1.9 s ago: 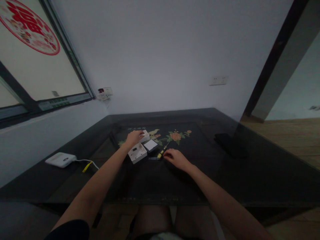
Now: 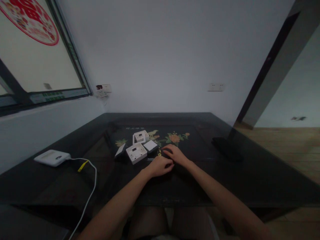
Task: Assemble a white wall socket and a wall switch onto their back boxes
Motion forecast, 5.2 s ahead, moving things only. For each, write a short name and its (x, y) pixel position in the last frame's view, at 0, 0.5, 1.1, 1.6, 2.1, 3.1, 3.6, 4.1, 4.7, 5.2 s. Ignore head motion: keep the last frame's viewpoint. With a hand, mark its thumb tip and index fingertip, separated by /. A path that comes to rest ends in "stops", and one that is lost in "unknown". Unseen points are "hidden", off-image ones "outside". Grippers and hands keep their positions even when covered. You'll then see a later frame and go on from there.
white back box: (136, 153) (136, 153) (136, 153) (136, 153) (136, 153) (136, 153) (136, 153) (136, 153) (139, 155) (151, 159)
white back box: (142, 137) (142, 137) (142, 137) (142, 137) (142, 137) (142, 137) (142, 137) (142, 137) (144, 135) (153, 138)
white wall socket with dark rim: (121, 152) (121, 152) (121, 152) (121, 152) (121, 152) (121, 152) (121, 152) (121, 150) (130, 146) (140, 150)
white wall switch with dark rim: (150, 146) (150, 146) (150, 146) (150, 146) (150, 146) (150, 146) (150, 146) (150, 146) (150, 144) (159, 146)
white square cover frame: (135, 139) (135, 139) (135, 139) (135, 139) (135, 139) (135, 139) (135, 139) (135, 139) (141, 136) hidden
left hand: (171, 166)/(170, 168) (172, 164)/(171, 167) (171, 164)/(170, 167) (171, 164)/(170, 167) (172, 164)/(170, 167) (171, 164)/(170, 167) (159, 151)/(161, 151) (128, 137)/(130, 135) (139, 137)/(140, 135) (146, 142)/(149, 139)
right hand: (164, 152)/(161, 150) (171, 153)/(169, 155) (169, 155)/(167, 158) (169, 155)/(167, 158) (170, 155)/(168, 158) (169, 155)/(168, 158) (170, 155)/(168, 158) (159, 150)/(158, 146) (146, 151)/(147, 145) (156, 153)/(156, 146)

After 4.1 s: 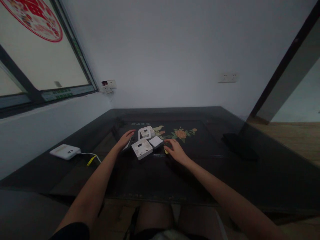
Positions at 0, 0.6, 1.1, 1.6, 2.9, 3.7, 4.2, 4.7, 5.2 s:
white back box: (142, 149) (145, 150) (157, 155) (174, 156) (182, 155) (182, 155) (180, 153) (198, 160) (193, 162)
white back box: (146, 132) (149, 131) (158, 134) (170, 136) (175, 137) stops
white wall socket with dark rim: (127, 145) (136, 141) (146, 146) (160, 148) (164, 152) (164, 152) (166, 151) (167, 150) (164, 152)
white wall switch with dark rim: (156, 141) (156, 140) (165, 142) (181, 143) (190, 142) stops
white square cover frame: (141, 134) (145, 135) hidden hidden (165, 135) hidden hidden hidden (165, 139)
yellow and black screwdriver: (166, 150) hidden hidden hidden (196, 153) (201, 143) stops
left hand: (134, 132)/(136, 131) (144, 133)/(146, 130) (151, 138)/(154, 134) (164, 139)/(166, 135) (162, 138)/(164, 133) (165, 137)/(167, 131) (167, 145)/(170, 142) (172, 150)/(173, 144) (159, 144)/(161, 141)
right hand: (165, 147)/(164, 142) (151, 147)/(152, 141) (162, 149)/(162, 142) (179, 150)/(177, 143) (192, 146)/(191, 140) (201, 142)/(198, 138) (180, 163)/(184, 147) (201, 166)/(200, 152) (196, 165)/(194, 151)

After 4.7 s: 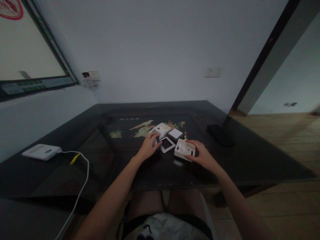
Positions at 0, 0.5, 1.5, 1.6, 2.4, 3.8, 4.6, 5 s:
white back box: (185, 150) (180, 152) (181, 151) (181, 151) (172, 159) (173, 164) stops
white wall socket with dark rim: (155, 143) (153, 145) (151, 141) (150, 140) (153, 141) (172, 142) (170, 146) (170, 152)
left hand: (161, 142)/(161, 136) (148, 138)/(149, 135) (156, 148)/(153, 133) (155, 147)/(152, 132) (157, 149)/(154, 132) (169, 155)/(163, 131) (168, 157)/(164, 138) (168, 162)/(163, 145)
right hand: (186, 155)/(186, 142) (182, 153)/(180, 142) (181, 136)/(183, 140) (180, 139)/(181, 141) (175, 152)/(174, 148) (177, 139)/(174, 135) (176, 148)/(172, 133) (177, 162)/(170, 143)

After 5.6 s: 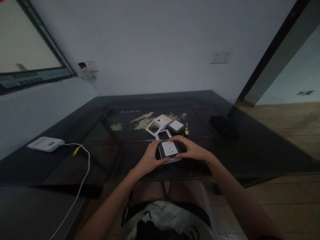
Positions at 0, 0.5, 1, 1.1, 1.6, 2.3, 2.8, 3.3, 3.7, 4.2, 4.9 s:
white square cover frame: (154, 128) (154, 128) (154, 128) (154, 128) (154, 128) (154, 128) (154, 128) (154, 128) (154, 128) (154, 128) (148, 125)
left hand: (168, 159)/(164, 141) (168, 161)/(164, 140) (165, 159)/(164, 140) (165, 159)/(164, 140) (165, 160)/(165, 140) (164, 159)/(165, 140) (164, 159)/(165, 140) (165, 159)/(165, 140) (165, 159)/(165, 141) (162, 153)/(163, 138) (152, 129)/(147, 119)
right hand: (176, 157)/(170, 141) (176, 158)/(170, 140) (179, 158)/(171, 140) (178, 157)/(171, 140) (179, 158)/(171, 140) (178, 157)/(171, 140) (178, 158)/(171, 141) (179, 157)/(171, 141) (178, 157)/(171, 142) (178, 154)/(172, 140) (171, 120)/(170, 121)

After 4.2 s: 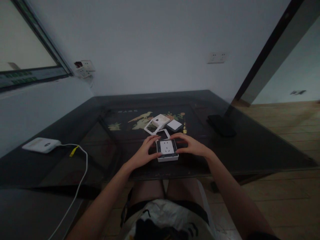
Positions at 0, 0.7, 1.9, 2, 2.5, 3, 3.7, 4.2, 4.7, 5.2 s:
white square cover frame: (151, 127) (147, 124) (137, 127) stops
left hand: (161, 152)/(161, 137) (150, 129)/(145, 119) (148, 133)/(149, 133) (148, 132)/(149, 132) (151, 129)/(152, 128) (157, 130)/(157, 129) (163, 136)/(166, 134) (163, 135)/(165, 134) (164, 134)/(164, 132) (175, 143)/(176, 142)
right hand: (176, 152)/(170, 139) (169, 119)/(168, 120) (168, 125)/(166, 127) (168, 125)/(166, 127) (171, 132)/(169, 132) (176, 158)/(171, 140) (176, 156)/(172, 141) (176, 156)/(172, 142) (178, 145)/(176, 138) (182, 139)/(180, 138)

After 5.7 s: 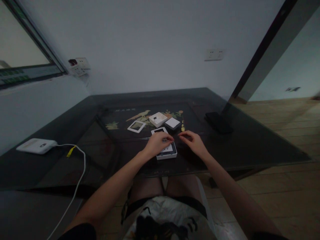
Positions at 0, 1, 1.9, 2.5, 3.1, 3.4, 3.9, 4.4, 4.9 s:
yellow and black screwdriver: (182, 125) (182, 125) (182, 125) (182, 125) (183, 124) (193, 122) (190, 123) (187, 125) (186, 125)
left hand: (172, 142)/(173, 141) (172, 143)/(173, 143) (172, 144)/(172, 144) (173, 144)/(172, 144) (163, 134)/(165, 133) (165, 135)/(166, 134) (167, 140)/(169, 136) stops
right hand: (180, 137)/(178, 136) (181, 137)/(178, 137) (181, 137)/(179, 137) (181, 138)/(178, 137) (179, 128)/(183, 119) (190, 121)/(190, 118) (196, 112)/(194, 112) (189, 116)/(188, 116) (188, 117)/(188, 116)

